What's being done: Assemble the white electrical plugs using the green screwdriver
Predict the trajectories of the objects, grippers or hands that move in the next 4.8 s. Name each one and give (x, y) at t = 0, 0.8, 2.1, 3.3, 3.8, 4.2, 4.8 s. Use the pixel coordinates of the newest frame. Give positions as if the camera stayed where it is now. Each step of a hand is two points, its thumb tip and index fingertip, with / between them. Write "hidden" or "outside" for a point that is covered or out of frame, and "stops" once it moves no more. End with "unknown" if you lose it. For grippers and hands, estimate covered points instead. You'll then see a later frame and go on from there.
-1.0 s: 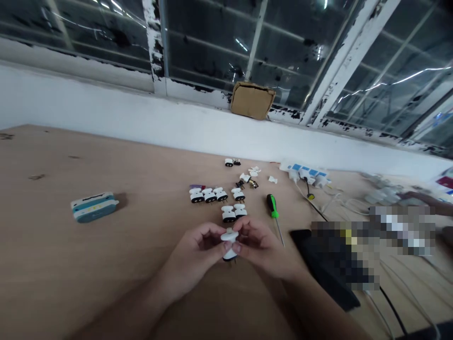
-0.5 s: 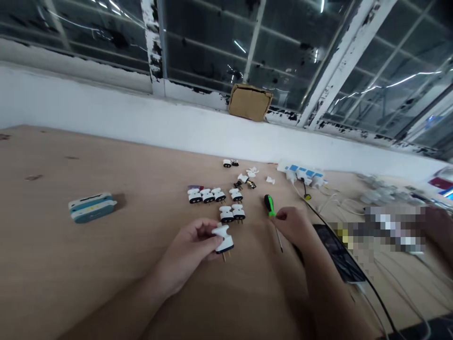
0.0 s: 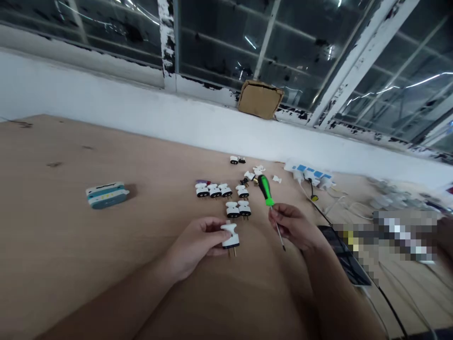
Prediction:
white two-pin plug: (230, 236) (231, 245) stops
green and black screwdriver: (273, 208) (262, 201) (256, 213) (258, 221) (246, 216) (254, 216) (251, 217)
left hand: (238, 232)/(232, 224) (231, 250)/(234, 248) (234, 251)/(234, 247) (232, 254)/(232, 250) (233, 252)/(234, 245) (233, 253)/(231, 250) (233, 253)/(231, 249)

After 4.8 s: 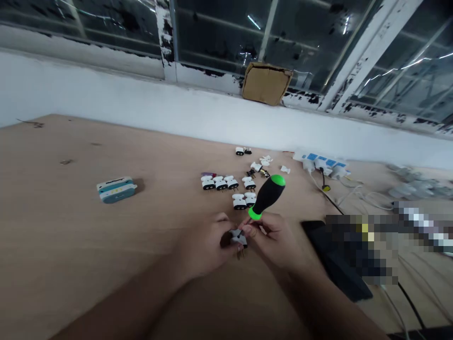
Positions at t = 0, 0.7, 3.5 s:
white two-pin plug: (239, 238) (241, 242) (210, 208)
green and black screwdriver: (258, 210) (264, 213) (278, 199)
left hand: (240, 245)/(238, 240) (238, 252)/(245, 233) (212, 215)/(216, 210)

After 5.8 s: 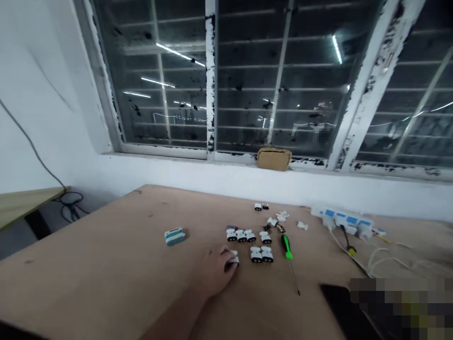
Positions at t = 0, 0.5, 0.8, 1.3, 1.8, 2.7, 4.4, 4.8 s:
white two-pin plug: (234, 257) (234, 252) (233, 250) (237, 250) (238, 249) (237, 248) (249, 276) (250, 279)
green and black screwdriver: (289, 255) (289, 255) (289, 255) (289, 255) (289, 255) (289, 255) (274, 245) (269, 249)

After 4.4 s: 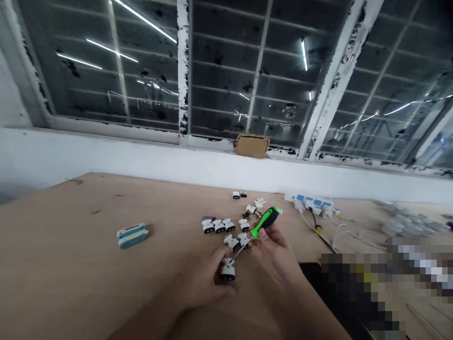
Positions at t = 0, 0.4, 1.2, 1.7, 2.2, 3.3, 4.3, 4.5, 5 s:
white two-pin plug: (227, 270) (229, 273) (228, 272) (226, 269) (223, 265) (221, 258) stops
green and black screwdriver: (256, 231) (251, 237) (251, 236) (230, 234) (228, 230) stops
left hand: (230, 296)/(232, 255) (233, 300)/(234, 265) (235, 299)/(235, 273) unknown
right hand: (259, 229)/(255, 225) (254, 234)/(249, 230) (252, 235)/(265, 206) (233, 206)/(231, 210) (230, 210)/(229, 207) (232, 209)/(224, 205) (230, 212)/(223, 206) stops

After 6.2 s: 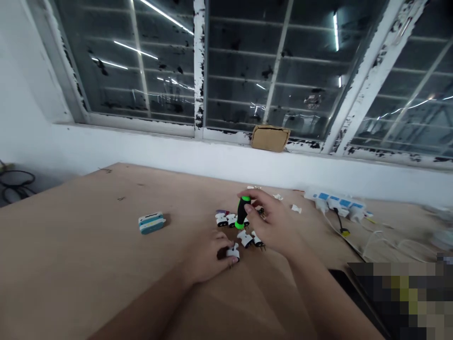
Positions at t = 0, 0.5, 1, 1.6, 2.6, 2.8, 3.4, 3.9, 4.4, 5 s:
white two-pin plug: (233, 252) (233, 253) (233, 253) (232, 252) (224, 241) (225, 241) (223, 240) (223, 240) (223, 238) (230, 257)
green and black screwdriver: (240, 224) (239, 224) (238, 223) (238, 223) (252, 214) (252, 213) (284, 238) (292, 242) stops
left hand: (236, 260)/(234, 253) (236, 261)/(234, 252) (236, 259)/(234, 252) (235, 258)/(234, 252) (231, 249)/(233, 245) (231, 248)/(229, 254) (209, 234)/(211, 240) (205, 238)/(211, 242) (212, 235)/(210, 228) (212, 232)/(211, 229)
right hand: (246, 206)/(239, 196) (250, 205)/(241, 195) (247, 205)/(240, 196) (237, 211)/(235, 198) (256, 196)/(256, 184) (256, 196)/(257, 183) (270, 213)/(274, 221) (274, 208)/(276, 205) (222, 251)/(219, 241) (230, 277)/(223, 254)

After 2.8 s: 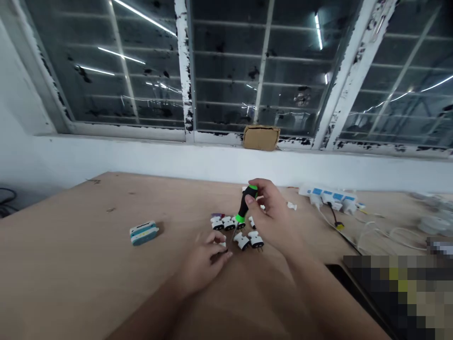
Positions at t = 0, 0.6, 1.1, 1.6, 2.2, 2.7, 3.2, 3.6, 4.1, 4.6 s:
white two-pin plug: (222, 246) (220, 244) (220, 244) (220, 243) (228, 261) (231, 264) (227, 259) (227, 263) (227, 268) (223, 272)
green and black screwdriver: (241, 217) (280, 238) (288, 241) stops
left hand: (228, 252)/(226, 258) (205, 239)/(208, 246) (202, 244)/(208, 247) (209, 240)/(206, 233) (208, 237)/(207, 234) (226, 286)/(235, 247) (218, 279)/(232, 249) (220, 269)/(232, 253) (222, 259)/(226, 250) (222, 253)/(227, 256)
right hand: (248, 197)/(248, 185) (266, 213)/(270, 220) (269, 208)/(271, 204) (218, 256)/(215, 246) (228, 282)/(220, 259) (229, 287)/(221, 255) (230, 269)/(227, 254) (233, 275)/(228, 263) (233, 280)/(227, 268) (230, 285)/(220, 266)

